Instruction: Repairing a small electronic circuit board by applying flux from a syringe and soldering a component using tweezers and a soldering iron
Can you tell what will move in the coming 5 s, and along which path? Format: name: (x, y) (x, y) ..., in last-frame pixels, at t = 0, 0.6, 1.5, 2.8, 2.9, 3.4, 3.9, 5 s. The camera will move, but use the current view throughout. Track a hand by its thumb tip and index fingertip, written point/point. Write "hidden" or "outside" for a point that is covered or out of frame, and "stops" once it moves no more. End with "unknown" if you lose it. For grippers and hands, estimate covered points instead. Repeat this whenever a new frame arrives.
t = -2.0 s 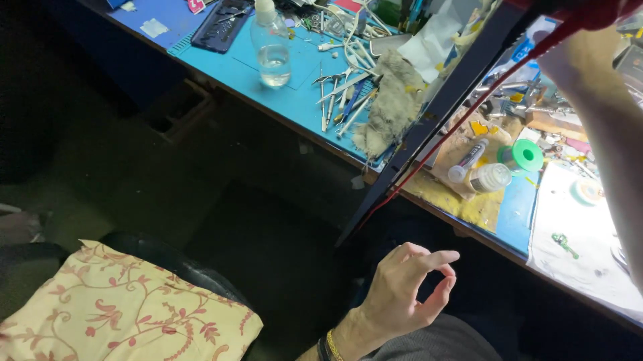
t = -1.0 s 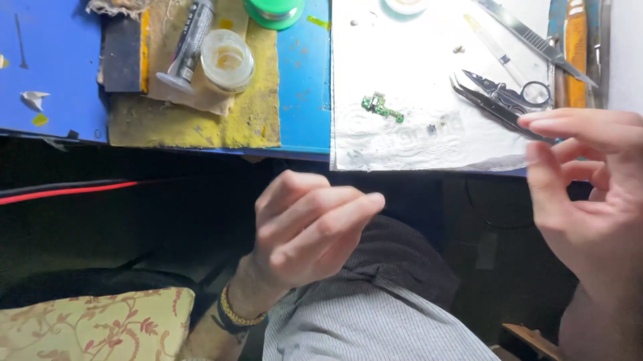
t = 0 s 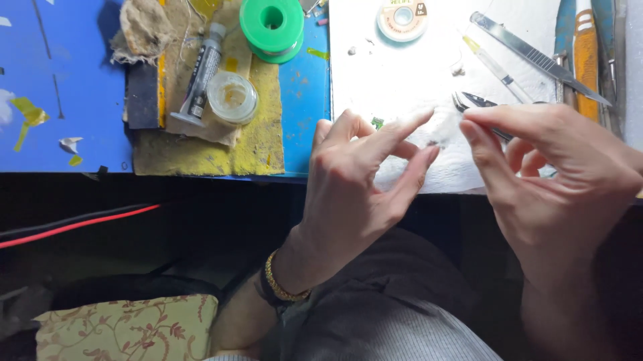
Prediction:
tiny metal connector component: (433, 143) (433, 143) (424, 141) hidden hidden (419, 127) (411, 121) (413, 142)
left hand: (436, 152)/(431, 133) (428, 150)/(431, 129) (421, 146)/(424, 127) (422, 137)/(422, 131) (419, 136)/(418, 129) (414, 139)/(408, 136) (407, 134)/(396, 140) (388, 137)/(402, 130)
right hand: (473, 110)/(476, 112) (440, 125)/(472, 101) (446, 106)/(459, 107) (441, 118)/(452, 129) (440, 122)/(446, 129) (458, 120)/(473, 122) (422, 144)/(431, 148) (428, 146)/(435, 152)

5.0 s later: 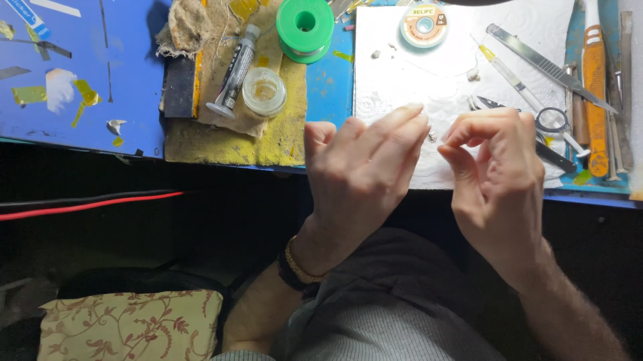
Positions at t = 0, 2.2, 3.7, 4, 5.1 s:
small green circuit board: (395, 126) (395, 126) (411, 126) (409, 127) (398, 130)
tiny metal connector component: (431, 137) (431, 137) (429, 129) (443, 123) (441, 130)
left hand: (412, 128)/(424, 123) (385, 109)/(392, 96) (390, 106)/(391, 94) (391, 111)/(392, 92) (294, 130)/(304, 121)
right hand: (447, 140)/(453, 147) outside (440, 129)/(437, 117) (451, 127)/(450, 115) unknown

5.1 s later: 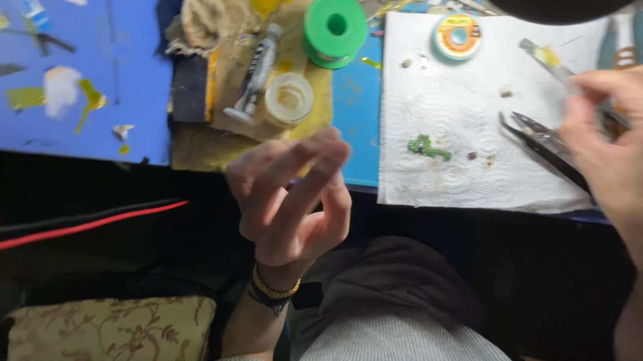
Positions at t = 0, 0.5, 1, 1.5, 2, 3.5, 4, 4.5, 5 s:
grey solder paste tube with black label: (257, 72) (257, 72) (255, 57) (333, 179) (485, 286) (393, 193) (375, 151) (369, 142) (364, 138)
small translucent tube cap: (273, 31) (273, 31) (277, 31) (339, 117) (439, 262) (378, 120) stops
left hand: (339, 154)/(355, 147) (297, 109)/(228, 67) (276, 55)/(253, 40) (329, 137)/(315, 92) (446, 288)/(433, 263) (413, 200)/(415, 173) (389, 158)/(403, 134) (382, 161)/(381, 134) (350, 124)/(372, 118)

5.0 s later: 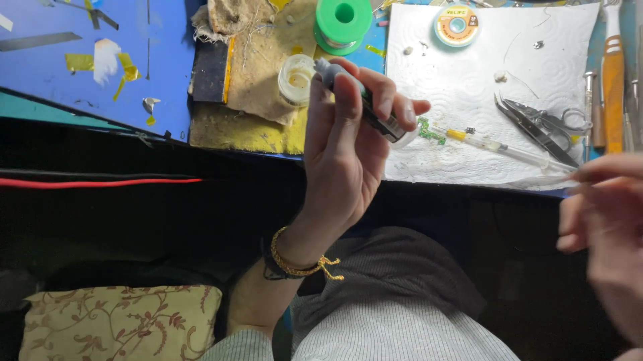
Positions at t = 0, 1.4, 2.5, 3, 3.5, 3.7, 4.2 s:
grey solder paste tube with black label: (364, 102) (466, 152) (464, 159) (380, 162) (396, 100) (393, 101) (387, 104)
thin syringe with yellow needle hub: (504, 149) (504, 149) (504, 149) (504, 149) (504, 149) (504, 149) (534, 134)
straight steel tweezers: hidden hidden hidden (508, 228) (591, 44) (579, 58) (579, 58)
left hand: (350, 87)/(371, 83) (490, 165)/(489, 157) (488, 178)/(478, 168) (397, 166)/(402, 133) (400, 95)/(409, 73) (402, 99)/(410, 76) (406, 98)/(410, 80)
right hand: (586, 181)/(572, 171) (463, 220)/(461, 248) (461, 203)/(463, 237) (513, 237)/(495, 238) (612, 51)/(598, 33) (562, 96)/(562, 75) (529, 143)/(519, 127)

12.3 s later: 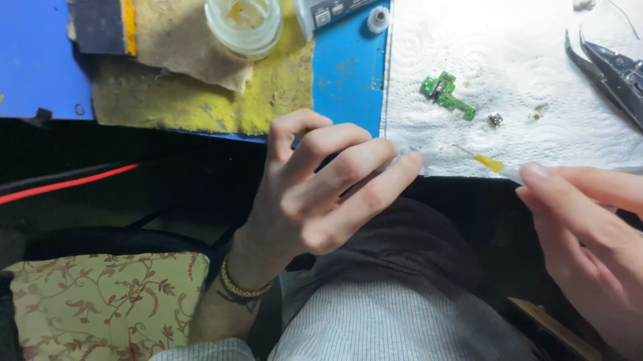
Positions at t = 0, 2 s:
left hand: (391, 162)/(419, 158) (430, 190)/(437, 159)

